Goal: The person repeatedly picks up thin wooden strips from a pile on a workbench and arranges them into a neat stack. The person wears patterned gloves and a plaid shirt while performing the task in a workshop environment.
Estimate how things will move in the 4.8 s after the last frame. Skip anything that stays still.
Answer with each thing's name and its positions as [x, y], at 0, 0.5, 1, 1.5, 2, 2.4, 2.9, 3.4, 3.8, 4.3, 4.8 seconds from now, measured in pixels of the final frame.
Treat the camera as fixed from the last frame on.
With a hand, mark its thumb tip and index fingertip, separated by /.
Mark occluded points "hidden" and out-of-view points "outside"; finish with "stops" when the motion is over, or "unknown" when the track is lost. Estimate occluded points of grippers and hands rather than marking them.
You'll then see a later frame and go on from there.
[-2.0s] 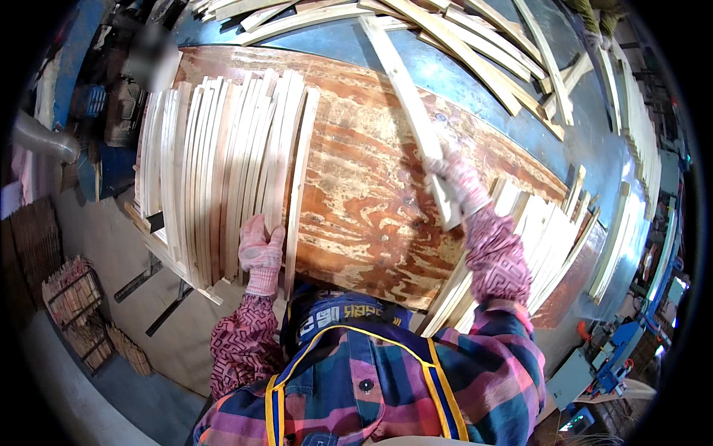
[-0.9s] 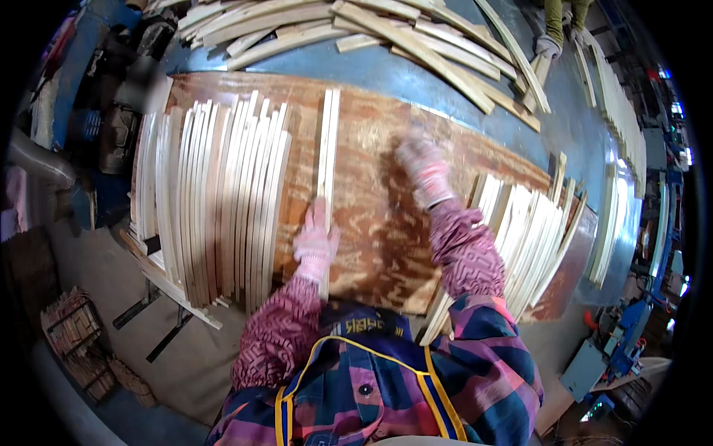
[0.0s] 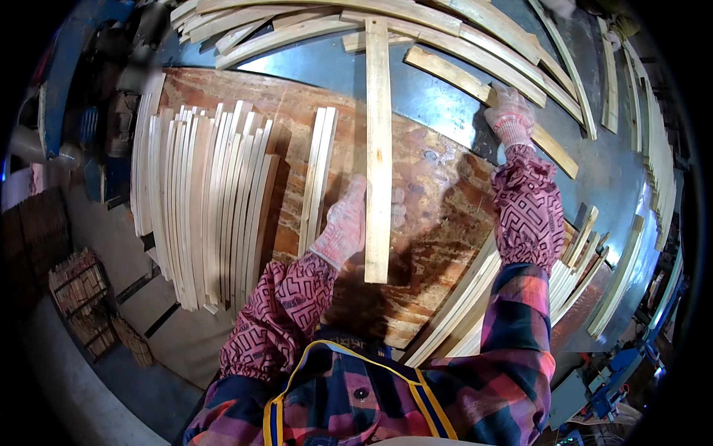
pale wooden strip: [311, 190] [311, 190] [330, 201] [334, 179] stops
pale wooden strip: [321, 190] [321, 190] [337, 203] [343, 177] stops
pale wooden strip: [379, 151] [351, 180] [334, 221] [328, 222] stops
tan wooden strip: [496, 103] [433, 212] [409, 216] [371, 189] [321, 201] [323, 185] stops
tan wooden strip: hidden hidden hidden hidden [434, 6] [377, 113] [375, 161] [410, 204] [395, 219] [270, 192] [217, 192]
pale wooden strip: hidden hidden hidden hidden outside outside [396, 49] [431, 169] [339, 239] stops
left hand: [364, 174]/[391, 177] [352, 198]/[361, 184] [334, 275]/[320, 243] [354, 256]/[349, 230] [311, 281]/[295, 258] [361, 168]/[356, 144] [374, 174]/[379, 158] [393, 215]/[403, 207] [366, 287]/[371, 278] [230, 258]/[222, 247] [212, 267]/[186, 257]
right hand: [496, 105]/[502, 84] [422, 236]/[412, 221] [396, 248]/[403, 224] [376, 221]/[381, 199] [400, 27]/[407, 12] [415, 144]/[422, 132] [393, 90]/[423, 57] [417, 229]/[407, 217] [378, 259]/[383, 233] [320, 181]/[318, 146] outside

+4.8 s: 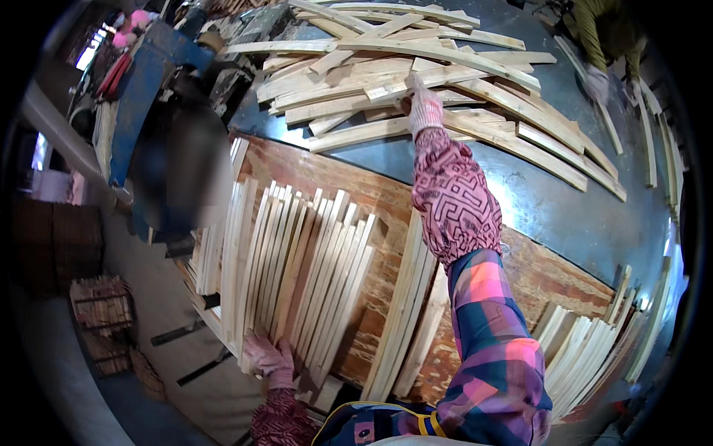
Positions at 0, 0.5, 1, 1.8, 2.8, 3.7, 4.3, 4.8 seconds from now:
pale wooden strip: [401, 301] [401, 301] [401, 301] [401, 301] [407, 333] [400, 315] [559, 384] [566, 375]
pale wooden strip: [409, 303] [409, 303] [409, 303] [409, 303] [403, 366] [402, 339] [563, 394] [570, 377]
pale wooden strip: [417, 306] [417, 306] [417, 306] [417, 306] [423, 336] [414, 320] [568, 388] [574, 379]
tan wooden strip: [393, 299] [393, 299] [393, 299] [393, 299] [400, 332] [393, 313] [555, 382] [561, 374]
pale wooden strip: [428, 323] [428, 323] [428, 323] [424, 311] [432, 336] [421, 322] [572, 390] [578, 381]
pale wooden strip: [429, 80] [442, 255] [409, 268] [282, 324] hidden hidden hidden hidden
pale wooden strip: [423, 50] [423, 50] [428, 109] [461, 291] [440, 337] [428, 322] [576, 393] [583, 382]
left hand: [280, 342]/[254, 330] [419, 298]/[414, 272] [413, 311]/[414, 298] [414, 351]/[395, 311] [406, 340]/[395, 320] [385, 370]/[384, 343] [388, 361]/[389, 339] [417, 370]/[419, 346]
right hand: [403, 85]/[407, 92] [438, 289]/[441, 271] [454, 199]/[461, 178] [433, 355]/[451, 342] [427, 359]/[448, 343] [388, 355]/[432, 333] [525, 414]/[569, 403] [547, 397]/[582, 388]

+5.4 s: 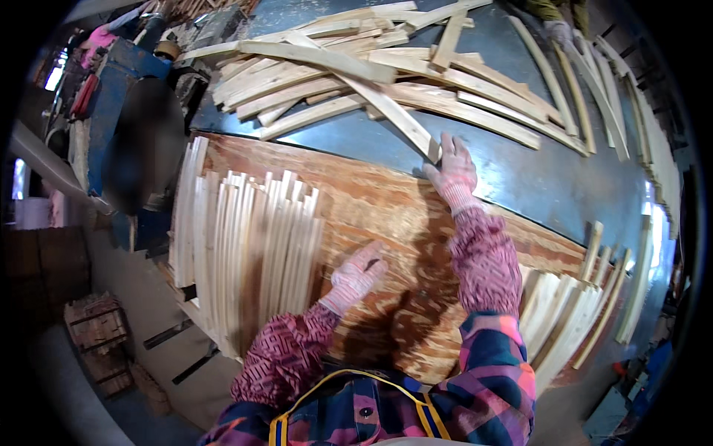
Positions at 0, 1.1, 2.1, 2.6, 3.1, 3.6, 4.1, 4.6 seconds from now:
pale wooden strip: [373, 95] [382, 192] [353, 262] [353, 262] [353, 262] [353, 262] [351, 256] [353, 241]
pale wooden strip: [317, 58] [316, 105] [266, 260] [262, 258] hidden hidden hidden hidden
tan wooden strip: hidden hidden [300, 62] [315, 59] [425, 293] [422, 282] [398, 254] [357, 259]
pale wooden strip: hidden hidden [342, 55] [342, 55] [399, 131] [454, 230] [429, 243] [366, 251]
left hand: [383, 266]/[379, 245] [377, 289]/[376, 274] [280, 304]/[262, 282] [264, 310]/[240, 295] [391, 316]/[396, 289] [423, 301]/[416, 285] [355, 312]/[335, 285] [374, 297]/[343, 266]
right hand: [431, 169]/[451, 137] [320, 167]/[339, 142] [411, 162]/[427, 142] [362, 79]/[373, 56] [428, 210]/[408, 215] [456, 285]/[475, 264] [409, 318]/[445, 285] [386, 292]/[390, 276]

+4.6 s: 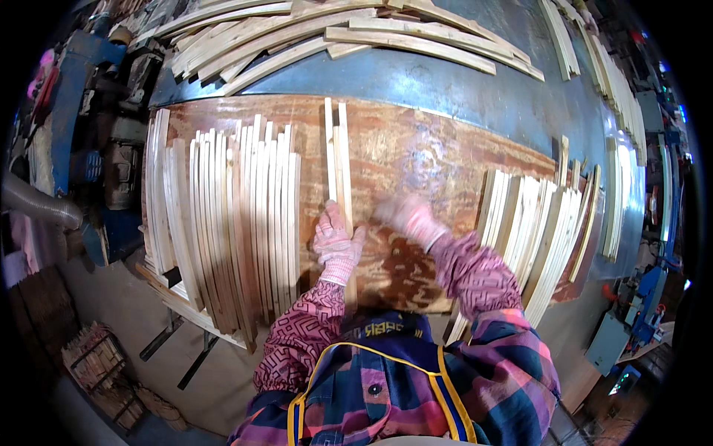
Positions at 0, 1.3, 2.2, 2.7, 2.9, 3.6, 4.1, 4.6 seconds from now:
pale wooden strip: [346, 184] [347, 169] stops
pale wooden strip: [412, 42] [379, 152] [354, 161] [355, 166] [355, 168] [355, 176] stops
pale wooden strip: [429, 31] [418, 60] [362, 152] [362, 171] [363, 178] stops
pale wooden strip: hidden hidden [259, 12] [266, 62] [268, 79] [325, 168] stops
pale wooden strip: hidden hidden [383, 10] [383, 10] [366, 14] [407, 164] [368, 176] [368, 176]
tan wooden strip: hidden hidden hidden hidden hidden hidden [400, 37] [411, 62]
left hand: [362, 231]/[326, 204] [384, 192]/[372, 175] [376, 233]/[352, 206] [292, 99]/[300, 93] [295, 102]/[299, 100] [339, 251]/[316, 233] [351, 256]/[326, 240] [352, 231]/[322, 209]
right hand: [374, 222]/[374, 208] [431, 79]/[433, 80] [290, 20]/[292, 3] [335, 90]/[336, 93] [367, 31]/[368, 8] [389, 152]/[402, 153] [417, 51]/[423, 32] [413, 74]/[419, 73]

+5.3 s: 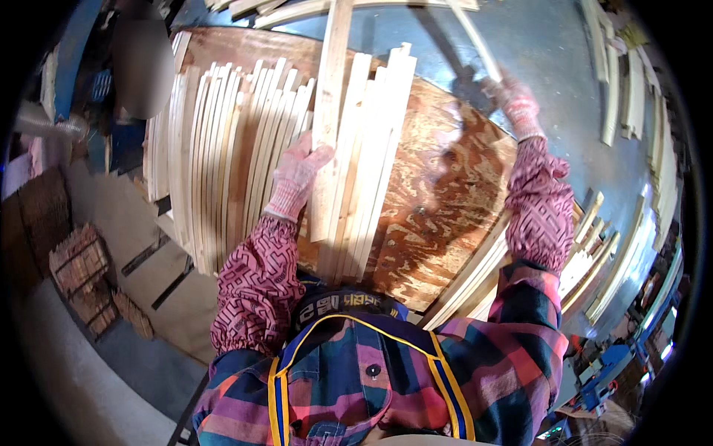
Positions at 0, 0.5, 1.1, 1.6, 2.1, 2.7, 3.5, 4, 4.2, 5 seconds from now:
pale wooden strip: [346, 145] [347, 171] [352, 166] [375, 203] [369, 197] [495, 304] [507, 302] stops
tan wooden strip: [354, 173] [352, 196] [352, 198] [355, 212] [355, 199] [478, 293] [479, 280] hidden hidden hidden
pale wooden strip: [364, 162] [366, 185] [392, 166] [390, 214] [382, 201] [501, 304] [501, 290] hidden hidden hidden
pale wooden strip: [372, 162] [375, 184] [400, 167] [399, 217] [390, 204] [507, 311] [507, 295] hidden hidden hidden
pale wooden strip: [379, 162] [385, 178] [413, 155] [412, 210] [398, 197] [510, 308] [507, 291] hidden hidden hidden
pale wooden strip: [341, 145] [338, 172] [343, 163] [382, 206] [376, 194] [497, 298] [496, 285] hidden hidden hidden
pale wooden strip: [387, 165] [390, 185] [417, 164] [418, 217] [404, 205] [515, 312] [512, 296] hidden hidden hidden
tan wooden strip: [328, 117] [334, 152] [341, 146] [370, 190] [364, 181] [485, 286] [486, 281] hidden hidden hidden
pale wooden strip: [476, 41] [397, 190] [426, 159] [425, 216] [410, 202] [518, 315] [516, 301] hidden hidden hidden
left hand: [329, 151]/[324, 135] [343, 207]/[319, 176] [362, 228]/[331, 180] [349, 200]/[350, 189] [367, 229]/[358, 189] [471, 334]/[480, 276] [465, 317]/[469, 268] [465, 311]/[467, 275] [464, 309]/[468, 277] [466, 309]/[470, 282]
right hand: [483, 83]/[489, 78] [380, 229]/[402, 210] [384, 211]/[432, 197] [414, 239]/[410, 221] [382, 215]/[417, 216] [498, 316]/[507, 317] [522, 314]/[529, 313] [525, 307]/[526, 303] [524, 305]/[526, 302] [532, 302]/[526, 298]

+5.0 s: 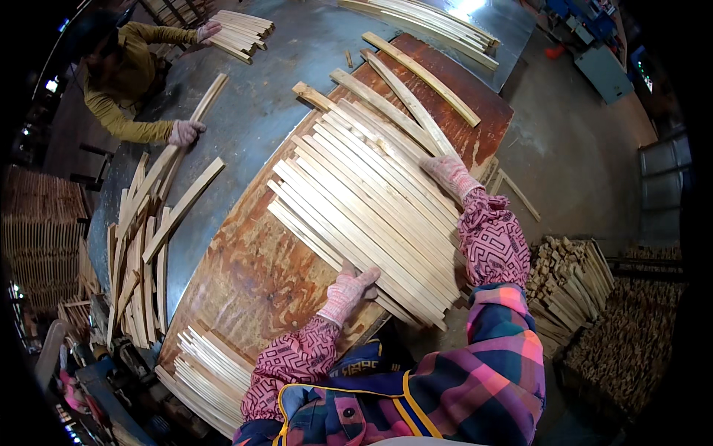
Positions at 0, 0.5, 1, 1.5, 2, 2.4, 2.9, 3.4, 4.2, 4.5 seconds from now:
pale wooden strip: hidden hidden hidden [175, 213] [173, 220] [200, 279] [216, 358] [249, 378] hidden hidden
tan wooden strip: hidden hidden hidden hidden [124, 295] [124, 295] [125, 295] [195, 297] [212, 331] [227, 334]
left hand: [378, 272]/[363, 257] [381, 271]/[362, 257] [393, 274]/[364, 269] [376, 274]/[348, 260] [275, 306]/[275, 300] [230, 278]/[235, 271] [262, 383]/[252, 384] [281, 403]/[257, 410] [243, 358]/[234, 359] [250, 343]/[248, 341]
right hand: [421, 165]/[427, 167] [428, 166]/[431, 162] [414, 179]/[430, 162] [426, 146]/[430, 138] [223, 176]/[214, 162] [220, 276]/[210, 259] [146, 281]/[139, 272] [260, 306]/[265, 287] [199, 217]/[185, 199] [206, 220]/[204, 204]

